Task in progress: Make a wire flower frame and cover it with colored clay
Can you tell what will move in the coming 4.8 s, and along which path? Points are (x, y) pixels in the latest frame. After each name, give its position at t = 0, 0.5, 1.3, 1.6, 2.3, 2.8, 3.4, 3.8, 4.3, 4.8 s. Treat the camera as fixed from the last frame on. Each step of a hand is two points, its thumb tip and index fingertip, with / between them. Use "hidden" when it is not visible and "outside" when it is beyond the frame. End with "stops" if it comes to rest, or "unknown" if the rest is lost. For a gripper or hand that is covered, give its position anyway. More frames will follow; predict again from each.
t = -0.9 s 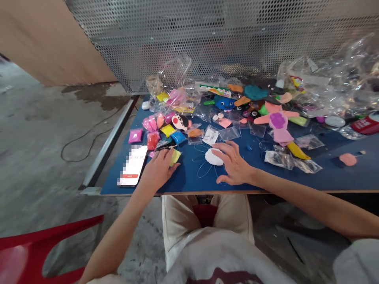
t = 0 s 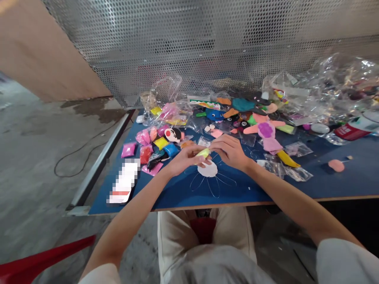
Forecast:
pale yellow-green clay packet: (204, 153) (201, 159) (200, 155) (197, 158) stops
left hand: (207, 156)/(209, 153) (204, 162)/(210, 160) (202, 159)/(200, 153) (205, 160)/(198, 149) (204, 157)/(204, 160) (204, 157)/(204, 158) stops
right hand: (212, 149)/(207, 150) (207, 157)/(205, 153) (205, 158)/(203, 147) (203, 152)/(203, 155) stops

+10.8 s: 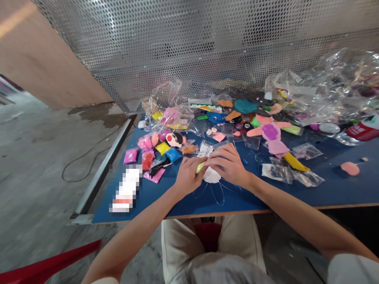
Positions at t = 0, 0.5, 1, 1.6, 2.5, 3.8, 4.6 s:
pale yellow-green clay packet: (201, 166) (200, 167) (200, 167) (200, 167) (200, 166) (204, 152) (203, 159)
left hand: (206, 165)/(208, 160) (206, 165)/(208, 160) (206, 165)/(208, 160) (205, 165)/(208, 160) (204, 165)/(207, 160) (200, 153)/(197, 155) (196, 152)/(193, 157)
right hand: (208, 163)/(201, 164) (208, 162)/(203, 165) (207, 163)/(203, 164) (207, 163)/(204, 164) (206, 162)/(206, 164) (206, 145)/(201, 148) (206, 149)/(199, 152)

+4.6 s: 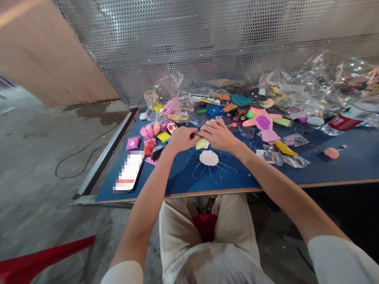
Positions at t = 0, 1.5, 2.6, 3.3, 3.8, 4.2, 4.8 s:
pale yellow-green clay packet: (201, 143) (204, 141) (207, 128) (207, 130) (204, 127) (204, 130) (206, 126)
left hand: (196, 137)/(193, 141) (201, 139)/(200, 142) (202, 136)/(202, 140) (201, 137)/(197, 143) (202, 137)/(197, 143) stops
right hand: (204, 133)/(198, 137) (205, 137)/(207, 144) (208, 134)/(214, 138) (207, 138)/(210, 143) (206, 138)/(206, 141) (202, 140)/(203, 141) (202, 136)/(204, 138)

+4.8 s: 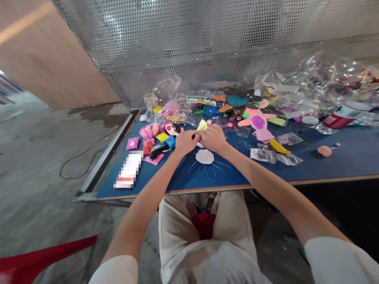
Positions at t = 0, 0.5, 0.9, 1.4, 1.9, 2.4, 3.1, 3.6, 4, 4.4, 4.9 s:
pale yellow-green clay packet: (202, 126) (201, 123) (199, 137) (195, 130) (195, 130) (196, 131) (198, 136) (199, 141) stops
left hand: (195, 135)/(196, 141) (195, 133)/(195, 136) (203, 141)/(201, 132) (196, 135)/(192, 126) (196, 134)/(193, 128) (196, 134)/(194, 126) (197, 130)/(194, 134) (195, 139)/(194, 140) stops
right hand: (198, 135)/(201, 138) (203, 131)/(205, 136) (205, 137)/(212, 139) (204, 128)/(203, 129) (199, 129)/(201, 129) (198, 128)/(201, 131) (201, 130)/(199, 134) (198, 134)/(199, 138) stops

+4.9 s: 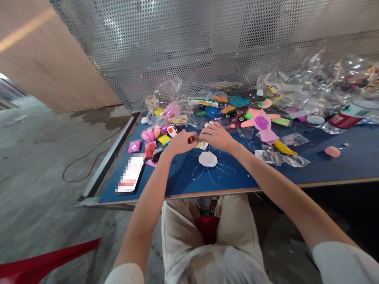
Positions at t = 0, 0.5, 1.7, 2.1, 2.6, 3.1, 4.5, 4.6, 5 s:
pale yellow-green clay packet: (201, 144) (201, 145) (200, 142) (200, 144) (199, 135) (198, 137) (199, 138) (201, 133) (204, 124)
left hand: (196, 142)/(196, 145) (195, 143)/(197, 147) (197, 137)/(195, 142) (195, 140)/(194, 144) (203, 139)/(200, 135) (205, 140)/(207, 133) (203, 142)/(197, 146) (204, 140)/(196, 142) (195, 132)/(196, 129)
right hand: (201, 137)/(199, 140) (199, 138)/(198, 142) (203, 138)/(202, 140) (205, 141)/(202, 144) (205, 133)/(205, 136) (206, 136)/(202, 139) (201, 139)/(197, 138) (209, 126)/(207, 126) (222, 117)/(219, 114)

